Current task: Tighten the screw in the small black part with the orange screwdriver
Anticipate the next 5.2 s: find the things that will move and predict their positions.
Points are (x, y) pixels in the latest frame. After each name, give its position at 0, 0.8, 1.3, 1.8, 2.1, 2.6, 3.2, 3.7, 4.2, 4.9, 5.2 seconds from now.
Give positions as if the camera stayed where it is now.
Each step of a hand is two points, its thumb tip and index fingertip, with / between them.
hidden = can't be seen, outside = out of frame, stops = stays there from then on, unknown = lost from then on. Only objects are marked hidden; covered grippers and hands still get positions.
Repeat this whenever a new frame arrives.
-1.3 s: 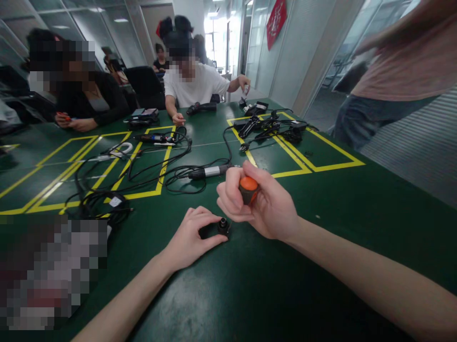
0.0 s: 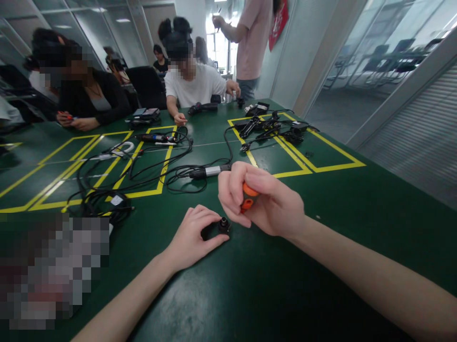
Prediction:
left hand: (228, 237)/(225, 228) (213, 231)/(220, 226) (215, 224)/(207, 232) (225, 240)/(227, 225) (226, 235)/(229, 223) stops
right hand: (242, 173)/(243, 201) (242, 159)/(245, 205) (242, 167)/(243, 201) (243, 165)/(239, 192) (250, 154)/(241, 198) (250, 154)/(243, 202) (251, 160)/(238, 191) (246, 166)/(239, 198) (245, 175)/(239, 198) (239, 177)/(232, 212) (248, 173)/(237, 204)

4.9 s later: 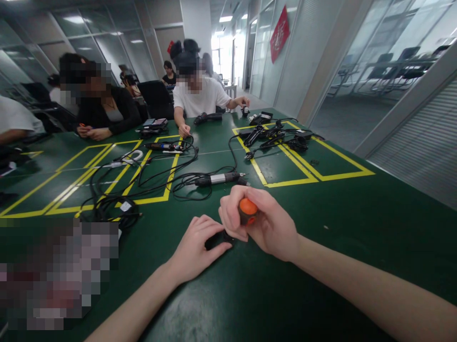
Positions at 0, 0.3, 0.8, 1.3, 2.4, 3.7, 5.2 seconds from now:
orange and grey screwdriver: (247, 211) (251, 206) (252, 203) (251, 204) (251, 200) (254, 202) (252, 203)
right hand: (243, 187)/(237, 220) (251, 183)/(242, 212) (246, 180)/(245, 219) (243, 182)/(243, 218) (244, 185)/(244, 212) (248, 181)/(251, 217) (247, 182)/(248, 207)

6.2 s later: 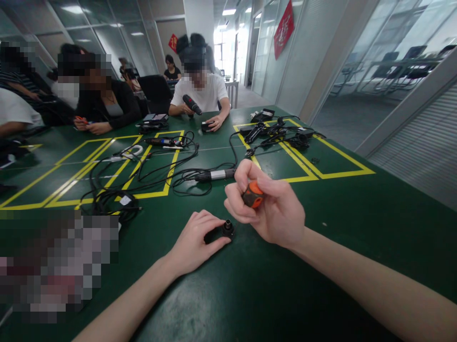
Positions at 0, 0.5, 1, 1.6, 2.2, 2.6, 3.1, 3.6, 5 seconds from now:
left hand: (230, 240)/(230, 229) (230, 241)/(231, 229) (231, 240)/(230, 230) (231, 240)/(231, 227) (231, 240)/(232, 227) (231, 241)/(231, 227) (230, 240)/(232, 229) (230, 240)/(227, 228) (204, 226)/(208, 228)
right hand: (252, 175)/(249, 192) (252, 177)/(247, 196) (253, 175)/(249, 194) (251, 174)/(248, 195) (250, 174)/(250, 199) (253, 174)/(248, 199) (242, 171)/(248, 210) (245, 179)/(243, 201) (246, 163)/(245, 204)

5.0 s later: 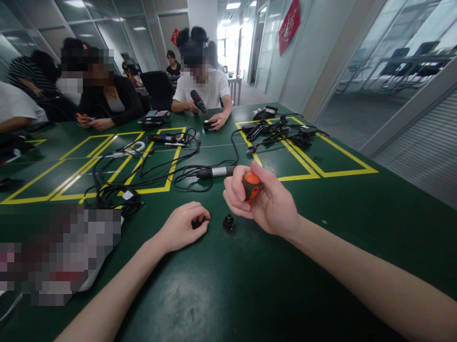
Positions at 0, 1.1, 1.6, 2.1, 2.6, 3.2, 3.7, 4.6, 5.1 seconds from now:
orange and grey screwdriver: (251, 185) (252, 187) (248, 190) (251, 187) (246, 187) (247, 192) (247, 195) (241, 193) (237, 194)
small black part: (228, 222) (227, 222) (226, 223) (222, 223) stops
left hand: (205, 221)/(208, 224) (220, 228)/(223, 228) (224, 233)/(231, 222) stops
right hand: (247, 158)/(245, 199) (256, 161)/(246, 190) (249, 156)/(241, 205) (249, 151)/(244, 202) (212, 202)/(225, 203) (229, 216)/(230, 213) (227, 219)/(228, 215) (231, 219)/(218, 213) (229, 223)/(224, 218)

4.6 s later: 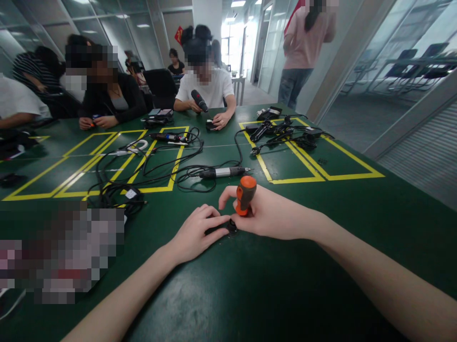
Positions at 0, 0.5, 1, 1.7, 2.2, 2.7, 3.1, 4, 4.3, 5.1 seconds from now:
right hand: (235, 221)/(222, 215) (234, 225)/(228, 220) (235, 222)/(227, 215) (235, 223)/(229, 217) (238, 221)/(232, 216) stops

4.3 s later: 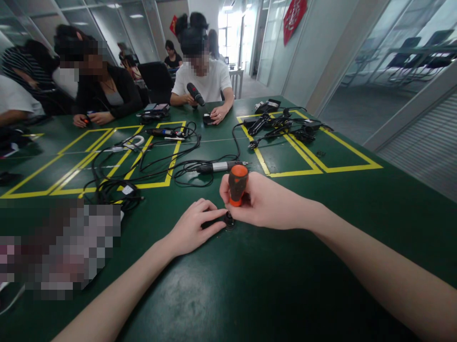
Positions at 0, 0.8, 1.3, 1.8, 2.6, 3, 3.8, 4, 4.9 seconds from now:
orange and grey screwdriver: (238, 185) (246, 186) (251, 186) (254, 188) (253, 188) (248, 187) (248, 182) (246, 182) (243, 182)
right hand: (228, 211)/(229, 208) (232, 215)/(230, 209) (231, 212)/(230, 206) (233, 214)/(231, 209) (233, 215)/(227, 205) (232, 211)/(231, 204) (216, 193)/(236, 209) (222, 198)/(230, 209) (237, 204)/(216, 175)

